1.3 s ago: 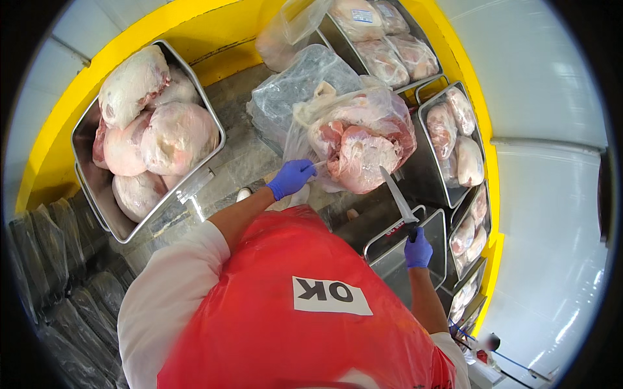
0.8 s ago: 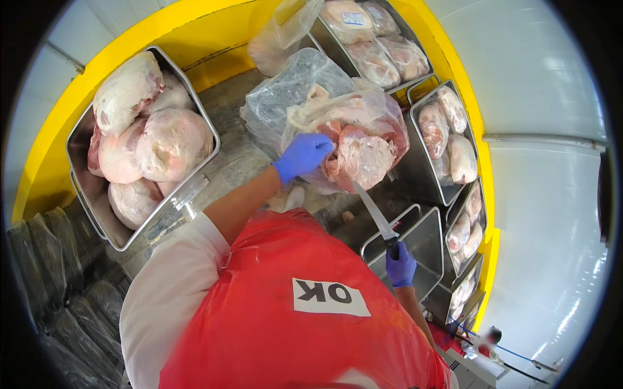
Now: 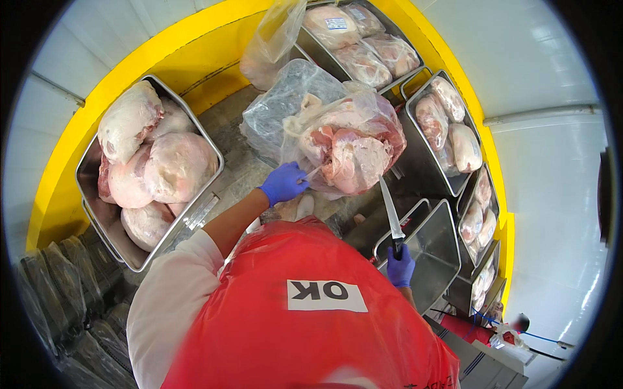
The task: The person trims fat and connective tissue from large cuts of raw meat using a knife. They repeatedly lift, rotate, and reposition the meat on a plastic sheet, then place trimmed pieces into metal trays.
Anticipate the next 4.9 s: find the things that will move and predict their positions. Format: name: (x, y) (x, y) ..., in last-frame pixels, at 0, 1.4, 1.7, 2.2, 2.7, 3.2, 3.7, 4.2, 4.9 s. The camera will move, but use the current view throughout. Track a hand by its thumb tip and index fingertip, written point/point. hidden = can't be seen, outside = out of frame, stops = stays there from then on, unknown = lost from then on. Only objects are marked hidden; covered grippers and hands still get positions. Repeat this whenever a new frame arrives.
black-handled knife: (391, 215) (343, 113) (334, 102) (343, 103) (350, 110) (391, 162) (412, 201) (415, 189) (405, 155)
large raw pork leg: (354, 146) (354, 146) (354, 146) (354, 146) (354, 146) (354, 146) (354, 146) (368, 143) (358, 139)
clear plastic meat wrapping: (319, 151) (330, 149) (325, 150) (321, 156) (301, 145) (307, 154) (311, 147) (335, 131) (328, 123)
left hand: (308, 183)/(303, 179) (325, 161)/(319, 165) (325, 160)/(320, 167) (324, 160)/(319, 170) (276, 98)/(275, 111) (255, 161)/(246, 167) (277, 141)/(265, 137) (314, 124)/(306, 122) (294, 116)/(295, 124)
right hand: (391, 249)/(396, 248) (335, 157)/(360, 146) (330, 146)/(355, 133) (341, 150)/(360, 138) (343, 150)/(361, 139) (383, 193)/(387, 198) (396, 231)/(396, 236) (397, 212)/(396, 216) (387, 178)/(386, 180)

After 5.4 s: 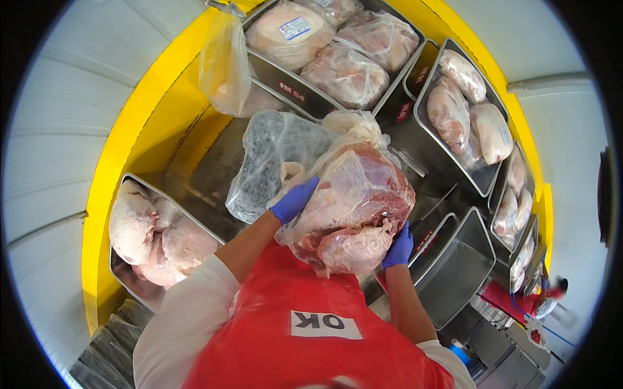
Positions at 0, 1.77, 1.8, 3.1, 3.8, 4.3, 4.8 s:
black-handled knife: (428, 213) (426, 200) (425, 199) (354, 156) (423, 165) (419, 174) (418, 179)
large raw pork leg: (350, 206) (350, 209) (349, 209) (276, 198) (358, 197) (359, 190) (367, 197)
clear plastic meat wrapping: (331, 185) (329, 181) (328, 181) (261, 190) (344, 198) (325, 200) (359, 186)
left hand: (319, 180)/(326, 180) (312, 185)/(320, 192) (316, 184)/(323, 192) (220, 193)/(227, 192) (345, 233)/(316, 192) (269, 200)/(257, 200) (387, 152)/(376, 136)
right hand: (407, 222)/(401, 219) (401, 220)/(395, 211) (402, 219)/(394, 210) (326, 183)/(325, 183) (403, 189)/(397, 187) (400, 198)/(394, 197) (400, 201)/(396, 200)

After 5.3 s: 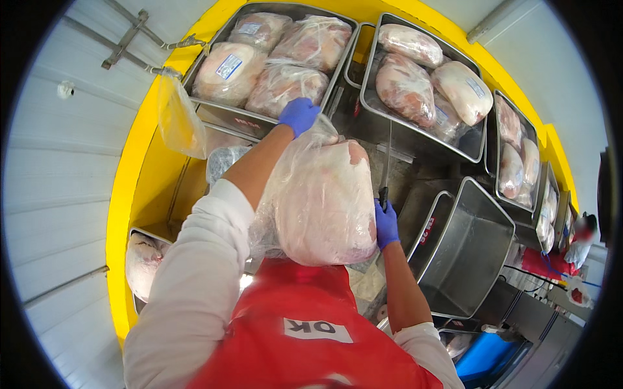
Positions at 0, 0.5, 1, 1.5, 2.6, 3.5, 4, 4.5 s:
black-handled knife: (387, 167) (381, 168) (392, 175) (391, 174) (293, 142) (215, 218) (201, 212) (241, 223)
large raw pork leg: (326, 202) (322, 203) (321, 198) (321, 197) (285, 218) (296, 214) stops
clear plastic meat wrapping: (307, 175) (306, 180) (298, 184) (295, 185) (281, 232) (272, 240) (265, 243) (260, 242)
left hand: (321, 110)/(311, 111) (325, 131)/(316, 130) (276, 131)/(272, 136) (289, 127)/(288, 128) (230, 215)/(240, 211) (238, 205)/(247, 209) (239, 204)/(247, 206) (230, 221)/(237, 225)
right hand: (375, 200)/(372, 203) (370, 203)/(368, 202) (377, 205)/(374, 204) (377, 207)/(377, 206) (311, 165)/(319, 162) (226, 230)/(221, 213) (197, 211)/(201, 201) (264, 251)/(251, 226)

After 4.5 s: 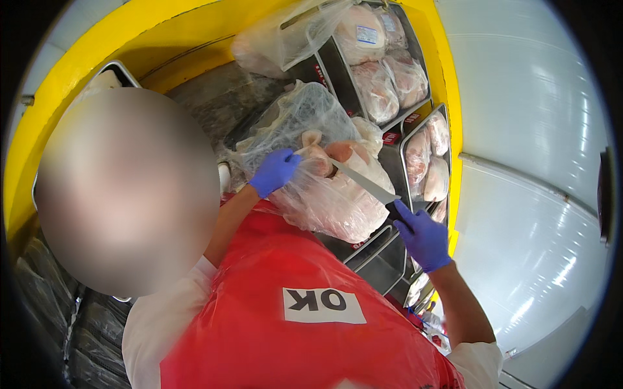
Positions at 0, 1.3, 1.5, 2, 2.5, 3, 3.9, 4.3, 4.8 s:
black-handled knife: (372, 189) (370, 240) (369, 246) (368, 245) (374, 239) (363, 236) (371, 198) (361, 169) (320, 129)
clear plastic meat wrapping: (319, 197) (320, 203) (322, 204) (317, 206) (314, 206) (307, 202) (303, 199) (301, 205) (287, 205)
small meat trimming: (315, 160) hidden hidden (293, 170) (291, 166) (286, 171) (267, 161) (274, 169) (264, 178)
left hand: (299, 158)/(292, 164) (309, 176)/(315, 165) (306, 182)/(312, 177) (276, 197)/(281, 194) (299, 168)/(280, 182) (266, 191)/(259, 203) (250, 166)/(263, 165) (268, 164)/(279, 171) (266, 189)/(272, 188)
right hand: (399, 224)/(399, 203) (374, 280)/(387, 263) (371, 283)/(385, 267) (370, 283)/(383, 267) (374, 275)/(387, 265) (366, 274)/(378, 263) (364, 231)/(371, 224) (359, 197)/(367, 190) (300, 150)/(315, 144)

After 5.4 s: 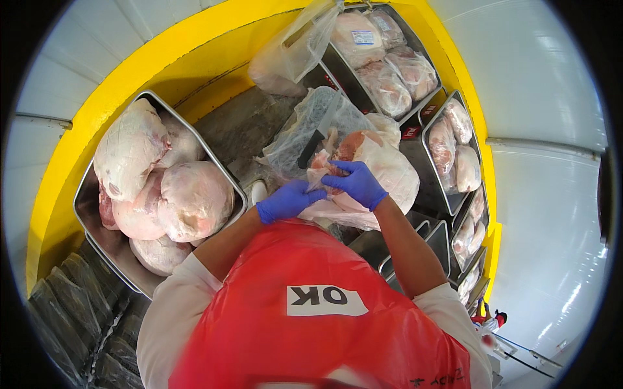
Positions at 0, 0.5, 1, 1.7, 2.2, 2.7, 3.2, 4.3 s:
clear plastic meat wrapping: (336, 206) (342, 203) (362, 200) (322, 193) (341, 198) (344, 210) (343, 217) (341, 222)
small meat trimming: (321, 169) (338, 170) (402, 181) (419, 223) (378, 253) (413, 199) (249, 244) hidden
left hand: (321, 196)/(322, 197) (324, 186)/(322, 180) (328, 171)/(331, 165) (275, 184)/(259, 184) (324, 205)/(310, 187) (326, 227)/(320, 217) (318, 222)/(308, 203) (329, 226)/(325, 213)
right hand: (326, 181)/(324, 169) (338, 187)/(339, 164) (391, 191)/(394, 174) (437, 217)/(421, 204) (390, 244)/(384, 251) (431, 192)/(419, 184) (272, 212)/(250, 205) (358, 239)/(360, 237)

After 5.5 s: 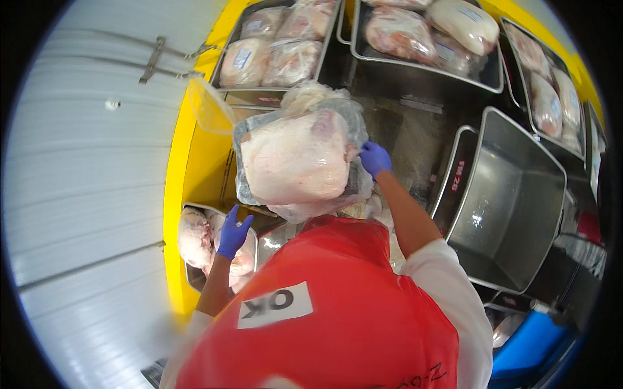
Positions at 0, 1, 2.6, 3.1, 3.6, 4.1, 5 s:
large raw pork leg: (296, 158) (298, 160) (273, 186) (276, 135) (273, 136) (270, 128) (279, 130)
clear plastic meat wrapping: (321, 199) (304, 187) (286, 228) (284, 181) (255, 174) (297, 188) (329, 183)
left hand: (251, 218)/(236, 205) (258, 166)/(265, 159) (240, 169)/(259, 167) (252, 132)/(250, 133) (221, 140)/(226, 140) (284, 212)/(287, 210) (326, 202)/(326, 184)
right hand: (359, 153)/(361, 148) (368, 144)/(362, 144) (338, 159)/(327, 171) (309, 114)/(334, 94) (316, 131)/(339, 109) (326, 129)/(346, 119) (386, 153)/(380, 156)

